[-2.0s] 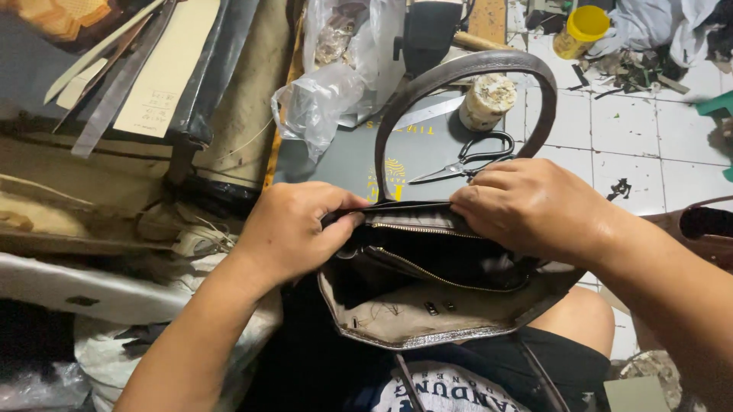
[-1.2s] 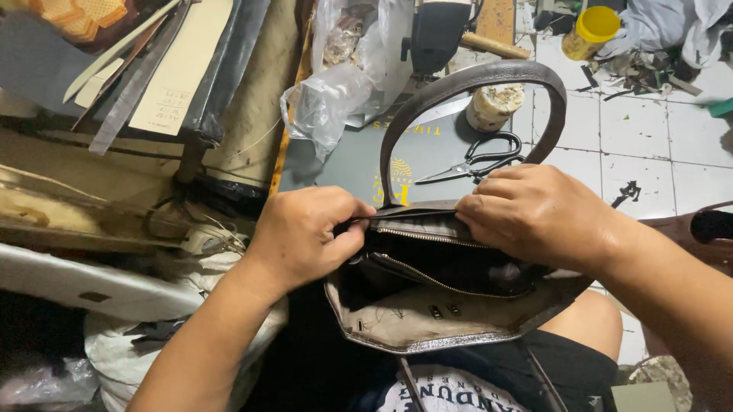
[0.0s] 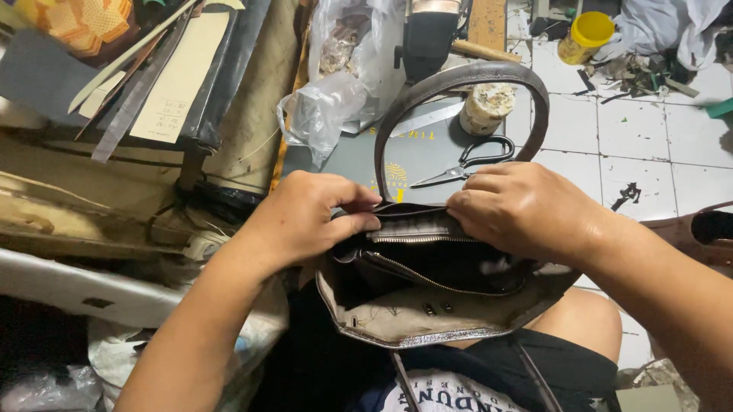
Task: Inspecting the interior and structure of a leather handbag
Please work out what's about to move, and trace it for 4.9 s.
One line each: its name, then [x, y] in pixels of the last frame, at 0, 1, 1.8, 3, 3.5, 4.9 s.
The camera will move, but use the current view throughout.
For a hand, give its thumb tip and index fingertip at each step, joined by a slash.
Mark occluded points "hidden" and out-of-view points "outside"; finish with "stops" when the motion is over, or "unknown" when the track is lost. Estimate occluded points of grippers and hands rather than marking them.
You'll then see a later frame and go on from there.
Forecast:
dark brown leather handbag: [441, 272] [441, 264] [439, 262] [440, 268] [442, 271] [441, 245]
left hand: [374, 225]/[374, 207] [373, 202]/[365, 200] [369, 202]/[369, 196] [376, 211]/[384, 201] [386, 207]/[383, 200] [384, 192]/[385, 184]
right hand: [452, 207]/[469, 214] [449, 199]/[446, 187] [442, 198]/[459, 202] [428, 203]/[449, 207] [429, 206]/[444, 208] [424, 188]/[425, 193]

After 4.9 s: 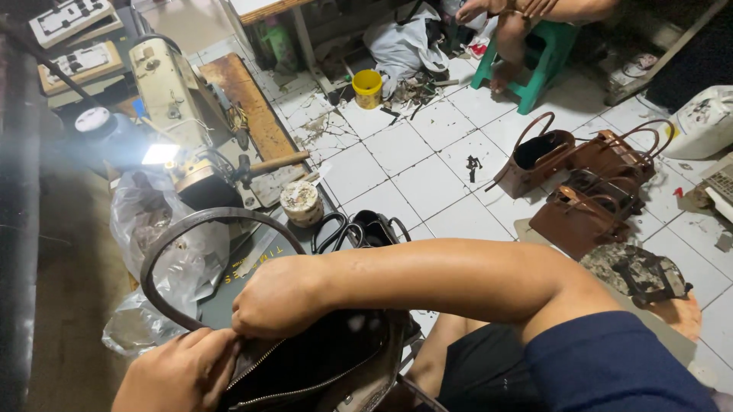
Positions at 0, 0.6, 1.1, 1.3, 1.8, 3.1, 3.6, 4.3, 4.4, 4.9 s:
dark brown leather handbag: [309, 357] [312, 358] [293, 379] [292, 377] [297, 372] [298, 379] stops
left hand: [232, 351]/[230, 343] [242, 343]/[230, 343] [229, 347]/[221, 354] [221, 352]/[210, 365] [209, 363]/[206, 366] [193, 385]/[191, 380] [193, 386]/[194, 381] [194, 400]/[196, 393] [196, 403]/[196, 390] outside/[191, 399]
right hand: [253, 331]/[264, 328] [270, 315]/[271, 312] [303, 284]/[308, 284] [317, 264]/[322, 264] [334, 260]/[343, 260] [353, 270]/[338, 250] [345, 261]/[349, 262] [337, 270]/[328, 271] [332, 267]/[333, 268] [325, 268]/[330, 265]

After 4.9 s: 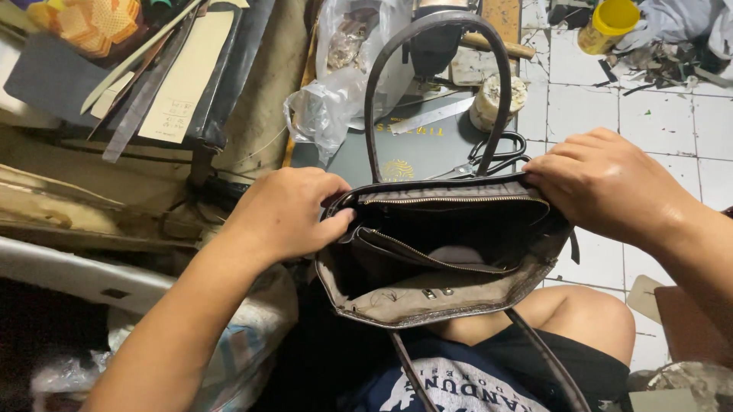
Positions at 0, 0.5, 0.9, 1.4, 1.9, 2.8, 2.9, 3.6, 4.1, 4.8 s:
left hand: [348, 213]/[346, 197] [343, 225]/[324, 212] [334, 215]/[320, 217] [335, 212]/[318, 211] [335, 213]/[319, 211] [358, 189]/[379, 178] [397, 187]/[397, 184] [431, 177]/[414, 183] [438, 177]/[425, 182] [438, 179]/[424, 180]
right hand: [532, 175]/[536, 176] [538, 177]/[540, 178] [538, 181]/[537, 178] [531, 187]/[528, 175] [535, 182]/[519, 176] [528, 182]/[516, 170] [519, 184]/[514, 169] [480, 179]/[481, 182] [464, 180]/[470, 181] [479, 174]/[481, 178]

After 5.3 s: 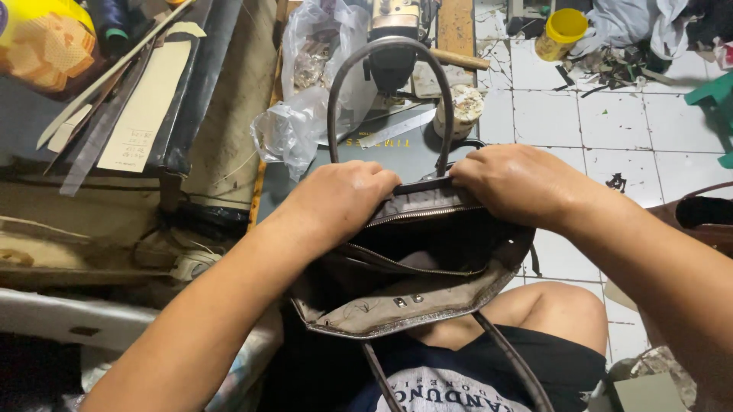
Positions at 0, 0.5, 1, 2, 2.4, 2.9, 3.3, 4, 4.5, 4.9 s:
left hand: [387, 191]/[383, 192] [308, 210]/[319, 207] [298, 209]/[304, 211] [313, 200]/[304, 202] [303, 222]/[298, 214] [309, 218]/[290, 216] [298, 223]/[281, 227] [300, 221]/[280, 228] [298, 214]/[279, 219] [309, 200]/[332, 189]
right hand: [467, 184]/[467, 186] [472, 192]/[476, 195] [476, 194]/[479, 195] [496, 189]/[504, 189] [493, 193]/[490, 178] [501, 192]/[496, 186] [500, 191]/[497, 187] [498, 186]/[501, 188] [499, 189]/[501, 187] [495, 190]/[483, 173]

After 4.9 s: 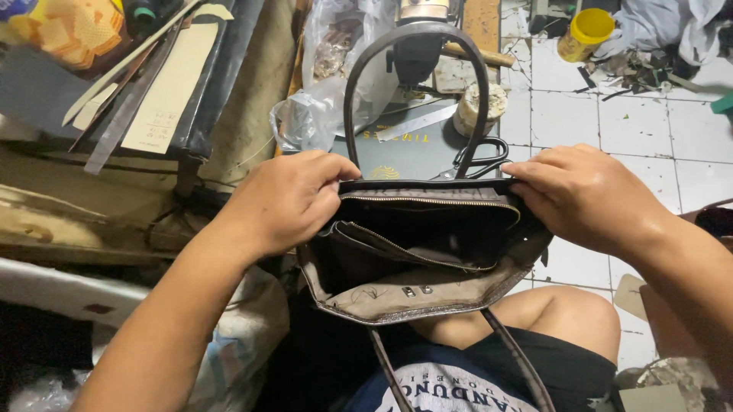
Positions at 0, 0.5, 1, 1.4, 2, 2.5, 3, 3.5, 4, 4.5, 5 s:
left hand: [330, 188]/[354, 178] [430, 179]/[422, 179] [430, 175]/[420, 176] [417, 184]/[409, 184] [334, 195]/[336, 199] [338, 200]/[332, 198] [337, 201]/[329, 198] [319, 211]/[302, 214] [314, 218]/[297, 222] [312, 212]/[300, 214] [306, 201]/[294, 209]
right hand: [518, 187]/[507, 169] [475, 180]/[477, 178] [459, 175]/[464, 177] [480, 177]/[482, 181] [491, 182]/[494, 184] [515, 179]/[523, 184] [523, 183]/[529, 185] [521, 192]/[521, 189] [523, 190]/[528, 190] [519, 186]/[523, 188] [513, 184]/[527, 194]

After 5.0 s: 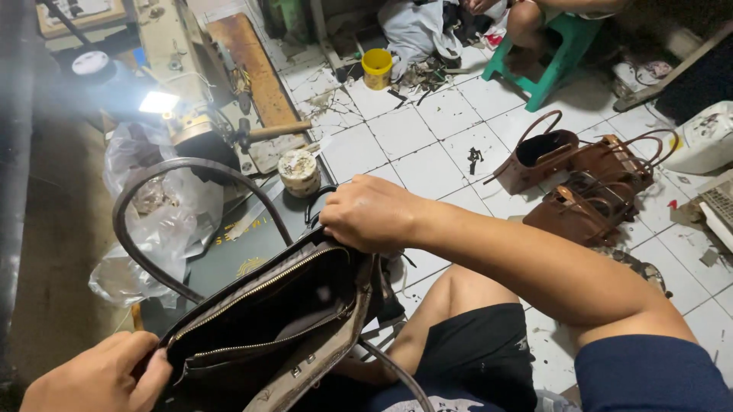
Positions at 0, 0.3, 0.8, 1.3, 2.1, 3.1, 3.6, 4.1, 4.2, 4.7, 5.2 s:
dark brown leather handbag: [275, 326] [270, 323] [268, 328] [270, 340] [291, 297] [294, 306] [300, 305] [307, 303] [308, 303] [299, 335] [299, 335]
left hand: [157, 349]/[148, 363] [165, 359]/[162, 357] [166, 261]/[142, 224] [118, 287]/[135, 271] outside outside unknown
right hand: [326, 229]/[343, 229] [338, 234]/[327, 207] [462, 401]/[422, 400] outside/[392, 398] [187, 159]/[171, 138] [431, 271]/[422, 237] [424, 303]/[417, 297] [425, 350]/[418, 342] [431, 349]/[423, 340] [414, 382]/[409, 377] [403, 379]/[395, 374]

